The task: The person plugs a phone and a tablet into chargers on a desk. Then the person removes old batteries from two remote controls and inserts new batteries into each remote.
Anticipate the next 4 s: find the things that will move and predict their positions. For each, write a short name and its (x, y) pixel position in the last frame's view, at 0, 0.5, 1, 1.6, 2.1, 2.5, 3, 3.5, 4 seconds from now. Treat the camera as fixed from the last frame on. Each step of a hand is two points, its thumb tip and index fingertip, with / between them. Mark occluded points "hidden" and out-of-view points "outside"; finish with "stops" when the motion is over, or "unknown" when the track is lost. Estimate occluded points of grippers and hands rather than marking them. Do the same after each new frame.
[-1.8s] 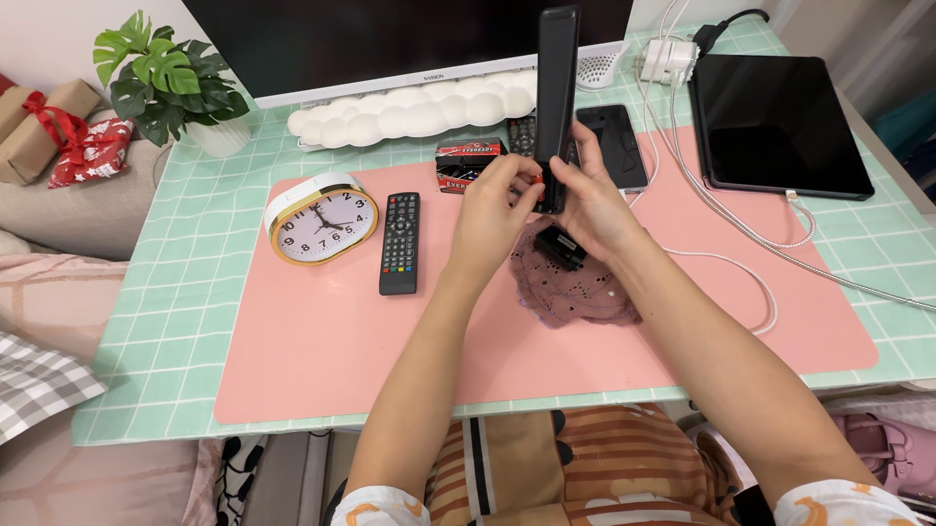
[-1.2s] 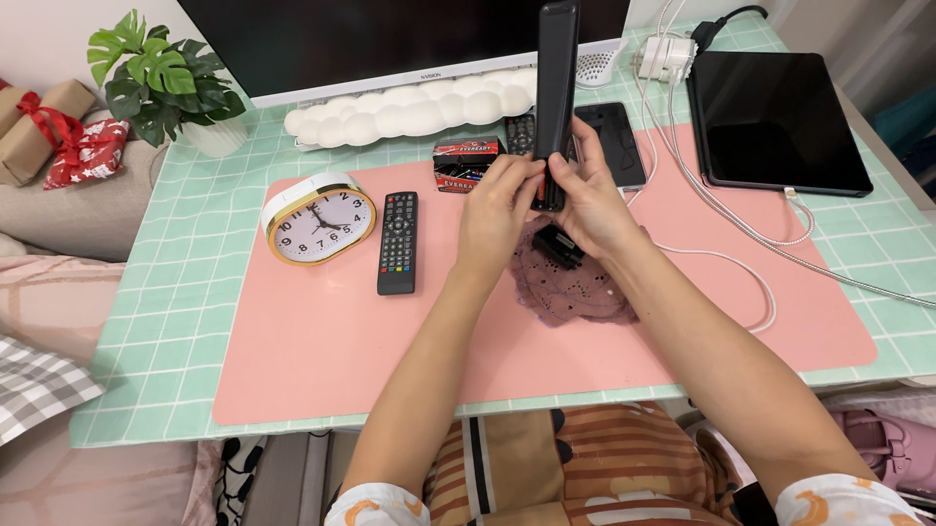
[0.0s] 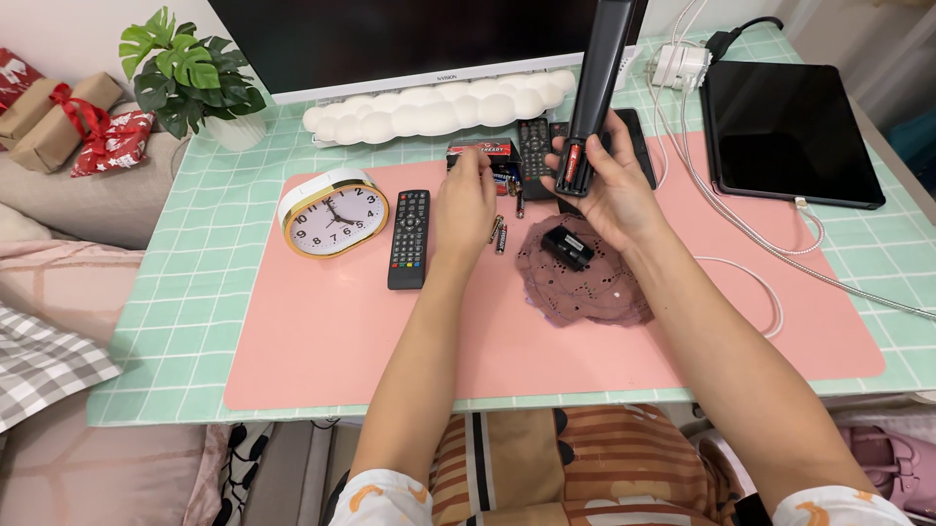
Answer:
long black remote with white button strip: (597, 85) (586, 97) (576, 110) (579, 104) (581, 99) (583, 92) (582, 94) (589, 94) (580, 92)
black battery: hidden hidden hidden (501, 168) (544, 150) (561, 179) (575, 178) stops
left hand: (487, 168)/(482, 164) (495, 178)/(498, 169) (497, 189)/(502, 172) (500, 177)/(503, 163) (536, 163)/(543, 138) (569, 185)/(568, 168) (582, 201)/(578, 179) (573, 209)/(584, 180) (568, 206)/(561, 159)

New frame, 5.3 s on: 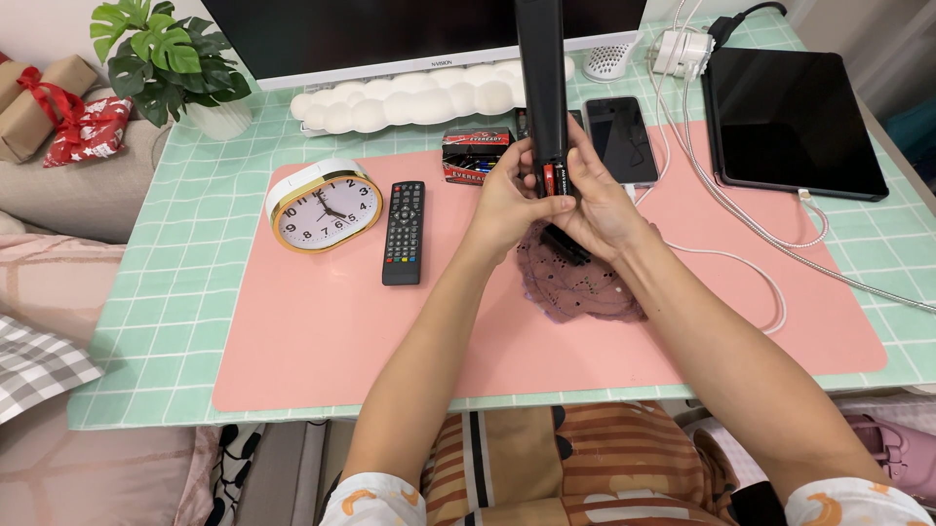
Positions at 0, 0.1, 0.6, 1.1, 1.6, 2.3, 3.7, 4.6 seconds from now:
long black remote with white button strip: (546, 85) (545, 84) (621, 62) (628, 61) (627, 61) (623, 71) (608, 92) (596, 100)
black battery cover: (565, 244) (565, 244) (565, 244) (581, 241) (574, 206) (552, 154) (553, 162) (558, 162)
red battery: (548, 178) (548, 178) (596, 139) (601, 139) (599, 140) (573, 134) hidden hidden
black battery: (562, 180) (561, 179) (608, 142) (613, 142) (611, 144) (582, 145) hidden hidden
left hand: (573, 205)/(546, 138) (574, 205)/(548, 138) (574, 209)/(548, 168) (573, 271)/(585, 232) (578, 233)/(588, 198) (569, 167)/(545, 138) (571, 176)/(553, 140) (572, 178)/(552, 133)
right hand: (578, 146)/(556, 114) (578, 146)/(556, 113) (634, 111)/(624, 80) (639, 110)/(630, 77) (638, 110)/(632, 77) (608, 126)/(618, 87) (605, 130)/(578, 121) (588, 135)/(585, 126)

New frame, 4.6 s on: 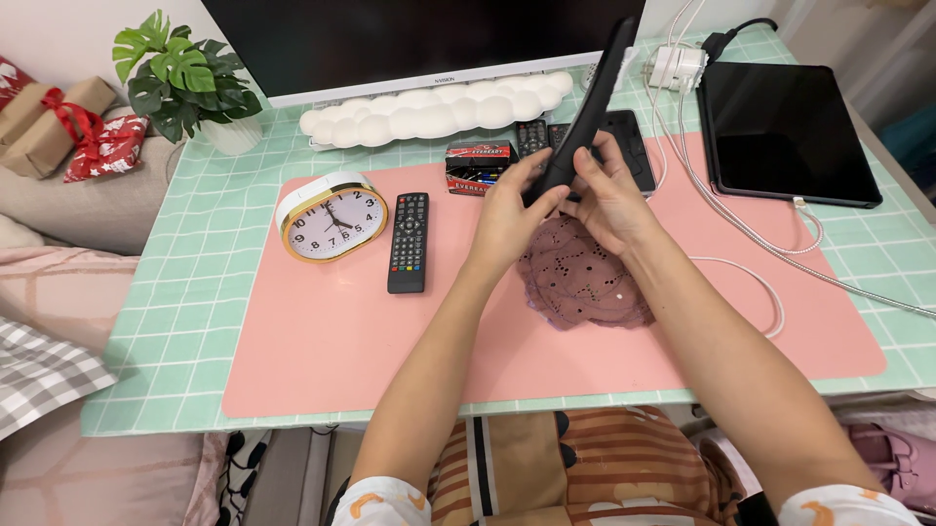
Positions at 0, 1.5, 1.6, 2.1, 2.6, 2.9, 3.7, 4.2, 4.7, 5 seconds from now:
long black remote with white button strip: (589, 117) (501, 111) (505, 111) (557, 105) (590, 119) (586, 156) (553, 123) (590, 148) (605, 156) (591, 154)
mauve lace cloth: (582, 273) (591, 291) (579, 274) (556, 169) (572, 181) (620, 156) (557, 200) (608, 174) (640, 164) (620, 170)
left hand: (567, 191)/(548, 149) (475, 145)/(497, 129) (481, 146)/(500, 130) (530, 171)/(539, 147) (547, 174)/(557, 153) (558, 176)/(570, 163) (530, 166)/(537, 139) (563, 176)/(570, 155) (572, 182)/(584, 164) (563, 175)/(574, 160)
right hand: (582, 150)/(580, 141) (554, 280)/(539, 261) (557, 244)/(548, 227) (545, 183)/(556, 154) (578, 156)/(571, 129) (630, 124)/(657, 100) (563, 173)/(561, 158) (629, 131)/(630, 118) (675, 110)/(675, 95) (654, 119)/(654, 107)

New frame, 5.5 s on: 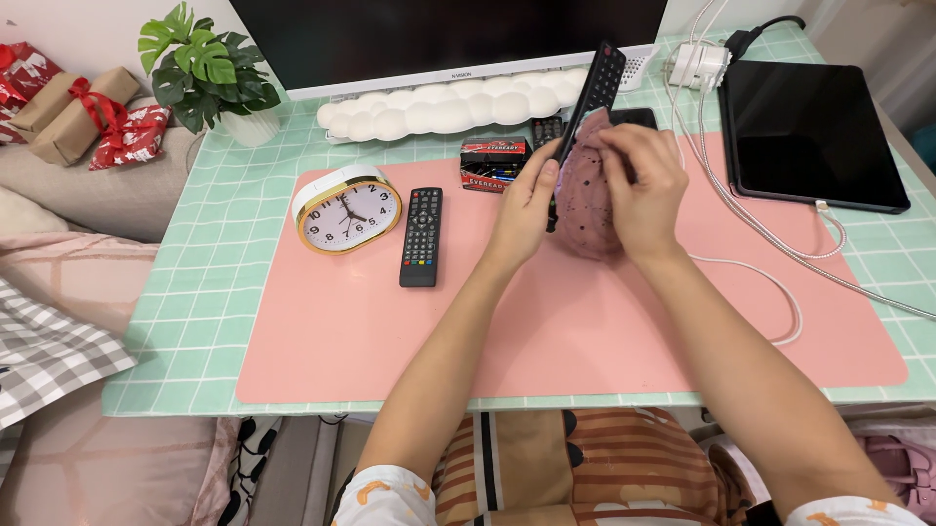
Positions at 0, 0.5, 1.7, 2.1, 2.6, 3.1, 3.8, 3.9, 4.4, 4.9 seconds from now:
long black remote with white button strip: (578, 129) (553, 122) (514, 112) (516, 111) (482, 114) (392, 181) (309, 307) (313, 308) (321, 309) (313, 313)
mauve lace cloth: (588, 190) (552, 215) (550, 236) (555, 237) (569, 268) (573, 299) stops
left hand: (552, 162)/(563, 142) (518, 153)/(538, 131) (516, 142)/(526, 130) (501, 139)/(526, 139) (490, 138)/(482, 124) (395, 239)/(368, 199) (295, 341)/(279, 318) (299, 339)/(282, 318) (302, 333)/(285, 319) (363, 280)/(347, 247)
right hand: (605, 150)/(605, 137) (554, 195)/(541, 178) (547, 195)/(537, 181) (551, 191)/(538, 179) (543, 214)/(528, 201) (423, 252)/(410, 202) (318, 351)/(303, 323) (321, 348)/(307, 323) (323, 336)/(321, 314) (393, 254)/(385, 242)

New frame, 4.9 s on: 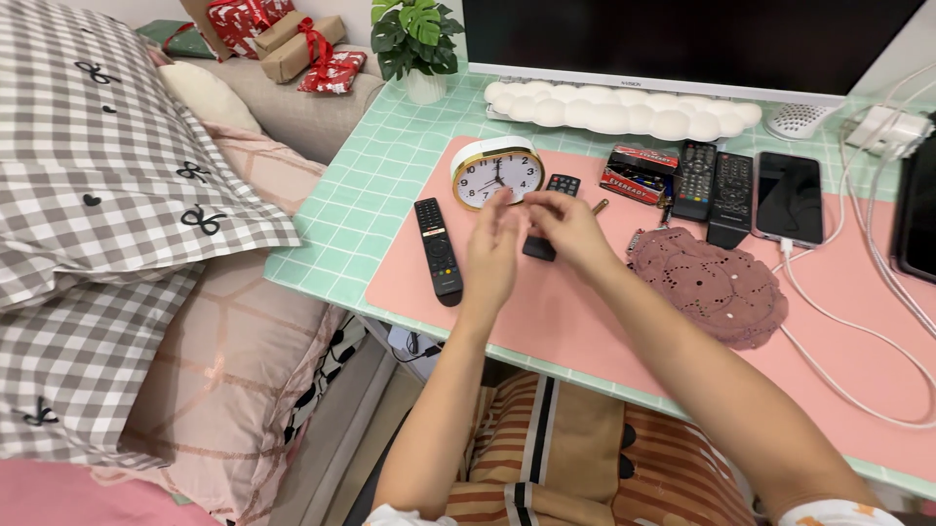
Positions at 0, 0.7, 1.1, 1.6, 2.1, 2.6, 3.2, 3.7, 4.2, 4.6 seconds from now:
short black remote with grey buttons: (551, 215) (549, 214) (578, 194) (645, 152) (663, 141) (666, 151) (710, 168) (715, 182) (701, 162) (679, 143)
mauve lace cloth: (708, 286) (708, 286) (708, 286) (708, 286) (712, 271) (735, 238) (750, 157) (774, 171) (752, 184) (727, 202)
left hand: (510, 219)/(502, 189) (542, 217)/(534, 204) (562, 195)/(565, 181) (616, 154)/(640, 154) (637, 138)/(664, 133) (646, 146)/(661, 131) (687, 176)/(704, 144) (705, 180)/(722, 158) (685, 160)/(696, 136) (659, 146)/(665, 123)
right hand: (532, 210)/(525, 199) (560, 226)/(562, 200) (591, 217)/(603, 177) (665, 187)/(672, 153) (688, 299)/(655, 260) (697, 221)/(690, 201) (728, 177)/(727, 159) (780, 150)/(781, 134) (748, 160)/(753, 142) (684, 192)/(684, 175)

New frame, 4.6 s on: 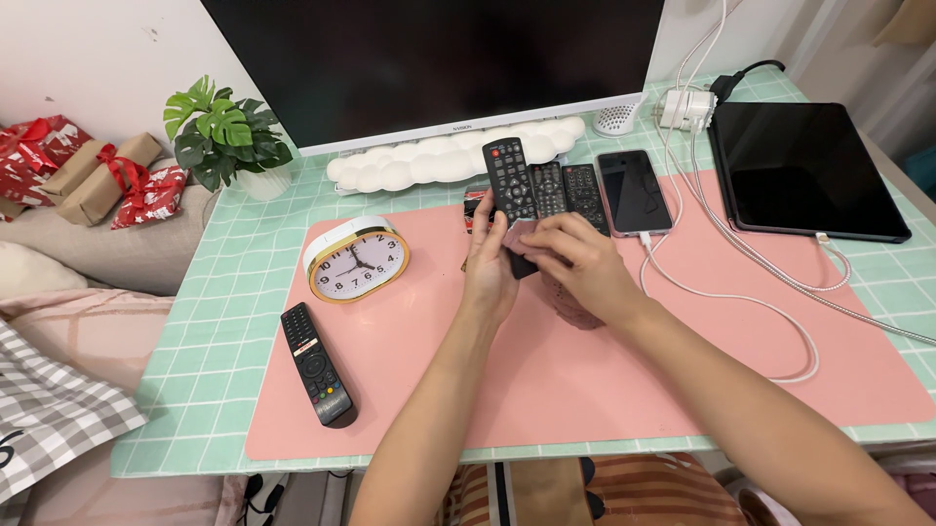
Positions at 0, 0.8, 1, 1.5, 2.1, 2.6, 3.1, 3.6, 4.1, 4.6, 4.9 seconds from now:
short black remote with grey buttons: (515, 205) (505, 207) (526, 213) (549, 225) (548, 224) (506, 206) (494, 201) (494, 205) (505, 216) (511, 211) (548, 223)
mauve lace cloth: (560, 285) (566, 286) (570, 289) (579, 263) (587, 263) (567, 300) (562, 321) (580, 314) (573, 288) stops
left hand: (497, 214)/(496, 187) (485, 213)/(491, 191) (507, 218)/(513, 192) (544, 229)/(547, 200) (534, 223)/(543, 196) (485, 208)/(493, 184) (474, 209)/(481, 183) (497, 213)/(479, 183) (519, 217)/(488, 189) (510, 222)/(499, 187) (529, 229)/(537, 194)
right hand: (533, 257)/(527, 241) (538, 265)/(526, 250) (542, 245)/(537, 232) (579, 206)/(582, 196) (584, 205)/(588, 196) (536, 252)/(534, 239) (521, 291)/(507, 284) (534, 273)/(531, 265) (554, 230)/(554, 218) (541, 246)/(537, 235) (550, 235)/(550, 221)

